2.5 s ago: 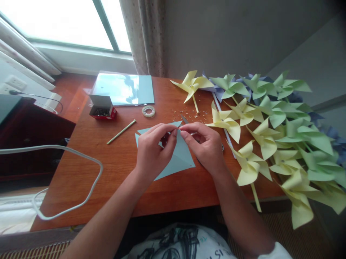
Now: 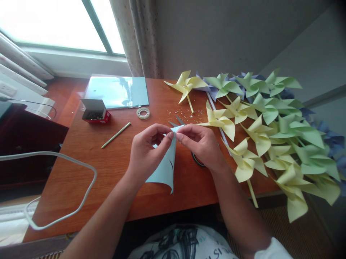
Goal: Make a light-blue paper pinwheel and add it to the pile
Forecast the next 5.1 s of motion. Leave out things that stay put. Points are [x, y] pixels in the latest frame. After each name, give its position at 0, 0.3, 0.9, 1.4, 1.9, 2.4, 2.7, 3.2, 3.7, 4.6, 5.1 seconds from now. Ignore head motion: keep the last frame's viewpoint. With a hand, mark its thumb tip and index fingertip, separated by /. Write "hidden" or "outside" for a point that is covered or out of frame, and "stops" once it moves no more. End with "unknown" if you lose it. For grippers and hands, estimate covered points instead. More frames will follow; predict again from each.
black-and-white handled scissors: [190, 134] [190, 135] [195, 129] [186, 141] [188, 141] [190, 142] [190, 142] [197, 129] [194, 131] [185, 131] [185, 131]
right hand: [176, 135]/[176, 135] [199, 146]/[198, 136] [199, 151]/[204, 136] [188, 161]/[192, 137] [191, 160]/[194, 137] [196, 159]/[197, 137] [197, 159]/[198, 137] [202, 147]/[192, 138] [192, 147]/[197, 132] [181, 147]/[177, 141] [179, 143]/[178, 142]

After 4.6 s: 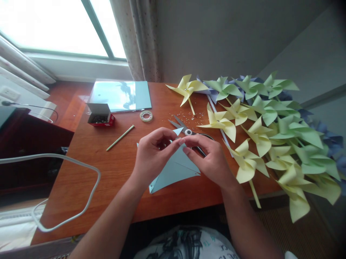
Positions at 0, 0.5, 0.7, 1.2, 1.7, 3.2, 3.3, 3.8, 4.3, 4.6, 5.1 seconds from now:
left hand: [185, 140]/[177, 143] [180, 140]/[179, 140] [179, 140]/[179, 139] [179, 140]/[178, 139] [185, 142]/[182, 147] [173, 135]/[171, 136] [178, 140]/[177, 141] [182, 148]/[185, 150] [185, 143]/[184, 148] [186, 146]/[186, 148] [186, 142]/[184, 146]
right hand: [185, 148]/[181, 143] [183, 144]/[182, 144] [183, 146]/[181, 145] [184, 147]/[182, 145] [185, 145]/[185, 147] [211, 128]/[208, 136] [202, 133]/[200, 135] [186, 142]/[185, 143] stops

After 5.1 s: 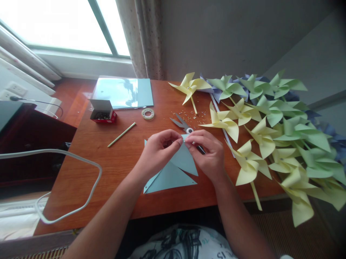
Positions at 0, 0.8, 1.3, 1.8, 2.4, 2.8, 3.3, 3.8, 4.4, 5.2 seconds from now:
left hand: [187, 140]/[184, 145] [188, 142]/[185, 147] [189, 142]/[184, 147] [187, 142]/[184, 147] [186, 142]/[183, 147] [187, 143]/[185, 146] [185, 144]/[185, 146] [182, 143]/[183, 145] [183, 142]/[183, 144] [179, 139]/[180, 140]

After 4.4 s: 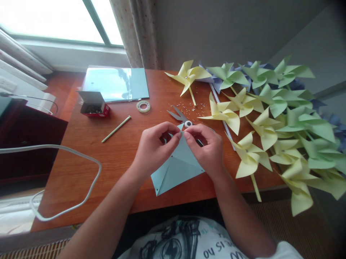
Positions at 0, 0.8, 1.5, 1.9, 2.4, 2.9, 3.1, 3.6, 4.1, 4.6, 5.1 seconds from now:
right hand: [186, 134]/[183, 135] [185, 135]/[178, 134] [186, 136]/[178, 133] [187, 134]/[178, 132] [186, 134]/[180, 133] [186, 136]/[182, 135] [186, 136]/[181, 135] [187, 135]/[181, 133] [188, 134]/[182, 131] [187, 134]/[185, 135] [199, 134]/[195, 128]

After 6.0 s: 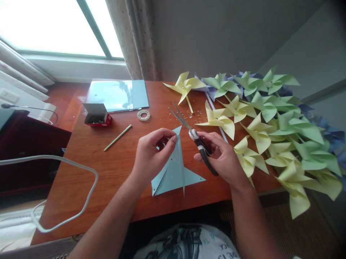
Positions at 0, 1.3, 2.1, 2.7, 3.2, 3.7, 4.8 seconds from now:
black-and-white handled scissors: [194, 135] [193, 144] [194, 144] [198, 123] [196, 127] [185, 120] [186, 151]
left hand: [176, 139]/[177, 142] [175, 143]/[181, 142] [175, 143]/[181, 142] [177, 138]/[177, 141] [182, 142]/[176, 145] [184, 146]/[176, 146] [175, 135]/[171, 140]
right hand: [193, 154]/[196, 133] [197, 162]/[198, 139] [198, 160]/[199, 139] [205, 132]/[192, 133] [200, 138]/[198, 145] [184, 133]/[185, 127] [196, 160]/[190, 145]

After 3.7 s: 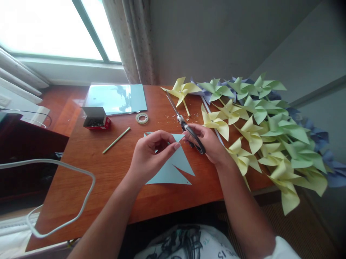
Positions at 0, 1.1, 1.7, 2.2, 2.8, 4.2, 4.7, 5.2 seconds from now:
light-blue slit paper square: [169, 161] [167, 157] [165, 158] [168, 156] [165, 159] [176, 146] stops
black-and-white handled scissors: [183, 122] [184, 152] [185, 134] [183, 132] [183, 132] [183, 132] [183, 132] hidden
left hand: [182, 147]/[174, 147] [173, 137]/[169, 142] [173, 136]/[168, 141] [175, 139]/[172, 136] [175, 140]/[173, 141] [161, 129]/[158, 129] [158, 127]/[157, 132] [103, 114]/[99, 119]
right hand: [182, 135]/[183, 129] [193, 161]/[188, 147] [196, 142]/[193, 136] [178, 138]/[177, 136] [175, 143]/[175, 142] [197, 131]/[198, 130] [192, 130]/[192, 133] [191, 131]/[191, 133]

